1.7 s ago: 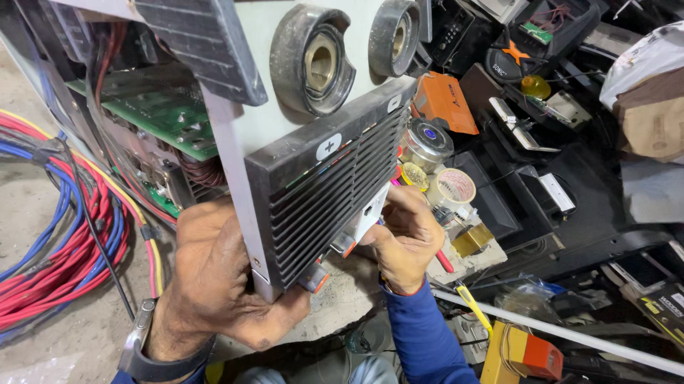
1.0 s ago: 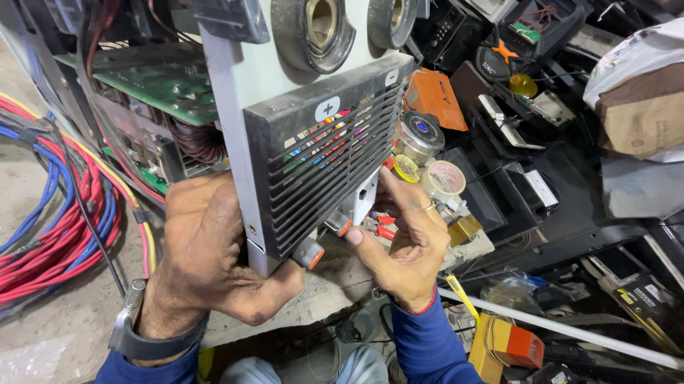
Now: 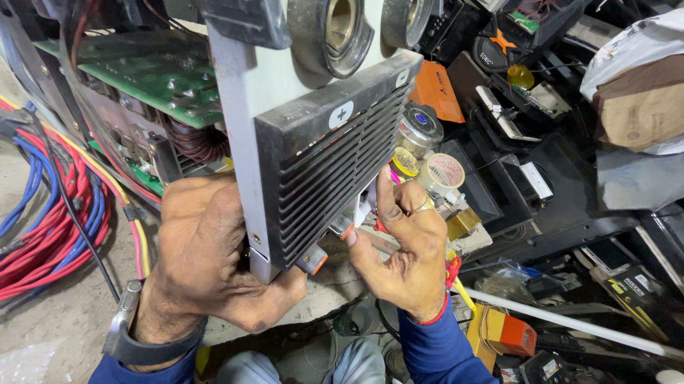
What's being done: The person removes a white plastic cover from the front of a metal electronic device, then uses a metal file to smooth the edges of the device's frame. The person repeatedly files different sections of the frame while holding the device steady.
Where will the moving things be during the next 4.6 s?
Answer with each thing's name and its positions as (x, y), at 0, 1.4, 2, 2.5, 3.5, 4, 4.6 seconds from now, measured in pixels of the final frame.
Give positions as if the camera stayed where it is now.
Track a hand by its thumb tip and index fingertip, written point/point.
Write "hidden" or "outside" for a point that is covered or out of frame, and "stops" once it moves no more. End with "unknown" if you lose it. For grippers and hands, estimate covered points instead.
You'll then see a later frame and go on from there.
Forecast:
grey metal welding machine: (240, 107) (203, 86) (204, 86) (218, 64) (215, 52) (213, 65) (205, 67)
white plastic switch cover: (363, 205) (349, 87) (348, 110) (357, 125) (353, 149) (355, 156) (358, 153)
left hand: (301, 252)/(282, 182) (263, 143)/(228, 61) (274, 164)/(235, 59) (267, 179)/(240, 93) (280, 216)/(270, 117) (275, 225)/(259, 120) (274, 216)/(256, 132)
right hand: (357, 236)/(381, 173) (355, 114)/(362, 61) (353, 144)/(359, 88) (341, 162)/(383, 99) (336, 183)/(376, 129) (337, 189)/(374, 135) (344, 188)/(376, 133)

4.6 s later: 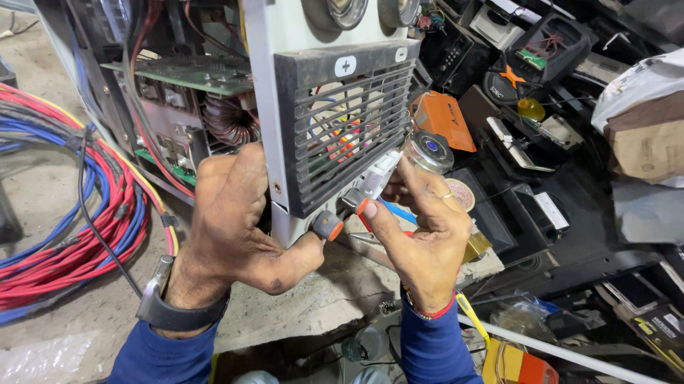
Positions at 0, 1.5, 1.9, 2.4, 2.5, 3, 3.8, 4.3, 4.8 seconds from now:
grey metal welding machine: (262, 96) (245, 84) (254, 70) (235, 68) (225, 65) (230, 60) (266, 93) (265, 97) (283, 98)
white plastic switch cover: (381, 174) (361, 81) (361, 63) (354, 80) (354, 87) (363, 114) (377, 177) (375, 179) (370, 182)
left hand: (309, 225)/(300, 148) (283, 120)/(232, 93) (285, 97)/(228, 79) (291, 110)/(239, 59) (272, 132)/(240, 45) (288, 152)/(269, 71) (311, 232)/(296, 173) (307, 232)/(295, 171) (308, 234)/(295, 181)
right hand: (368, 205)/(398, 156) (357, 79)/(369, 82) (358, 56)/(376, 63) (353, 76)/(374, 86) (357, 82)/(373, 89) (365, 110)/(379, 117) (380, 173)/(388, 176) (380, 174)/(387, 175) (374, 179)/(383, 174)

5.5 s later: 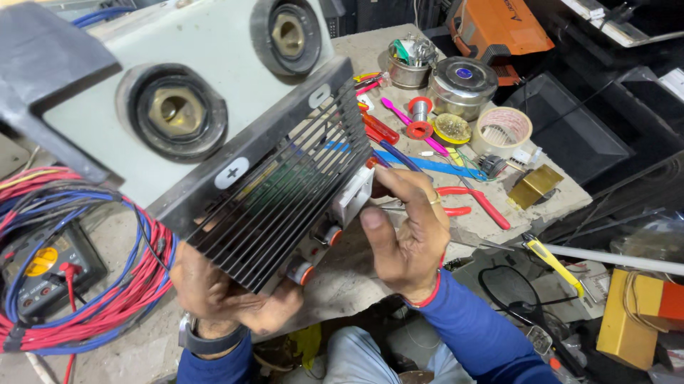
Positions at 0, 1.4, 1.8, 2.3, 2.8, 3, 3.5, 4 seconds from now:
grey metal welding machine: (219, 144) (184, 164) (186, 186) (179, 143) (180, 161) (193, 178) (185, 167) (196, 166)
white plastic switch cover: (355, 194) (340, 181) (326, 172) (294, 89) (251, 109) (266, 145) (281, 245) (281, 256)
left hand: (287, 271)/(230, 214) (270, 265)/(229, 234) (262, 251)/(207, 203) (219, 170)/(165, 117) (145, 204)/(82, 134) (227, 218)/outside (292, 241)/(12, 264) (280, 257)/outside
right hand: (364, 206)/(382, 169) (334, 207)/(350, 164) (327, 201)/(336, 150) (298, 100)/(293, 70) (254, 125)/(280, 127) (267, 156)/(284, 149) (301, 265)/(308, 204) (313, 265)/(304, 213)

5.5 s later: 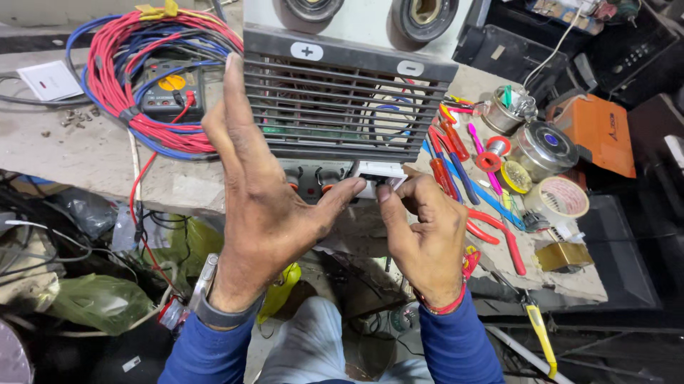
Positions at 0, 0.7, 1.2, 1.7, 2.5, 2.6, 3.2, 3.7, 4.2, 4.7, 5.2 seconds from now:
grey metal welding machine: (342, 85) (342, 71) (345, 78) (352, 90) (359, 78) (360, 77) (369, 64) (377, 74) (343, 62) (349, 60) (368, 71)
white plastic switch cover: (379, 176) (418, 178) (414, 179) (355, 179) (428, 170) (430, 169) (439, 167) (416, 167) (364, 156) (396, 165) (480, 175)
left hand: (359, 184)/(225, 71) (364, 191)/(261, 75) (360, 187)/(274, 70) (365, 179)/(247, 80) (376, 188)/(280, 77) (378, 187)/(281, 78) (392, 183)/(298, 66) (394, 175)/(261, 69) (382, 175)/(236, 57) (390, 187)/(240, 53) (341, 117)/(255, 28)
right hand: (385, 188)/(398, 200) (393, 198)/(409, 156) (393, 196)/(400, 158) (400, 189)/(402, 161) (403, 186)/(406, 159) (404, 188)/(408, 158) (406, 185)/(420, 155) (412, 176)/(428, 170) (408, 169)/(423, 161) (430, 173)/(443, 180) (494, 169)/(502, 175)

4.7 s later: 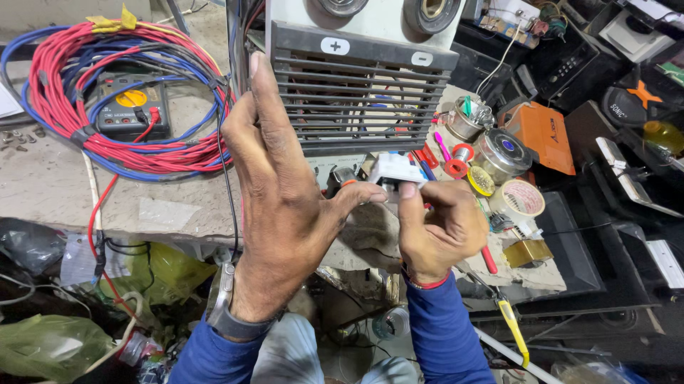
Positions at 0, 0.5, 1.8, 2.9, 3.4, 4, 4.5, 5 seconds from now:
grey metal welding machine: (355, 75) (367, 84) (361, 120) (331, 141) (328, 164) (313, 170) (332, 166) (267, 169)
white plastic switch cover: (397, 172) (455, 179) (478, 170) (478, 170) (446, 168) (459, 185) (388, 239) (387, 229)
left hand: (390, 193)/(250, 66) (338, 128)/(263, 42) (337, 164)/(273, 115) (320, 197)/(245, 146) (304, 236)/(249, 207) (300, 223)/(232, 195) (324, 230)/(255, 200) (270, 265)/(204, 256)
right hand: (415, 179)/(428, 184) (462, 173)/(469, 178) (415, 226)/(433, 219) (471, 134)/(471, 115) (461, 173)/(469, 159) (474, 189)/(483, 182) (417, 251)/(410, 231) (398, 237)/(401, 213)

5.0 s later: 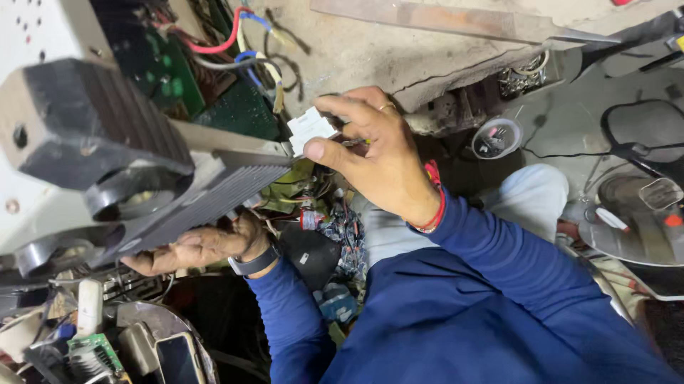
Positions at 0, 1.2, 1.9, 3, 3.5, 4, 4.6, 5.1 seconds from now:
grey metal welding machine: (128, 133) (157, 248) (144, 155) outside (102, 5) outside (206, 71) outside
white plastic switch cover: (311, 130) (296, 142) (304, 113) hidden (211, 44) stops
left hand: (186, 233)/(123, 249) (242, 264)/(197, 290) (209, 234)/(155, 240) outside outside (134, 23)/outside (133, 102)/(171, 29) outside
right hand: (314, 146)/(321, 98) (322, 173)/(310, 131) (334, 126)/(346, 77) unknown

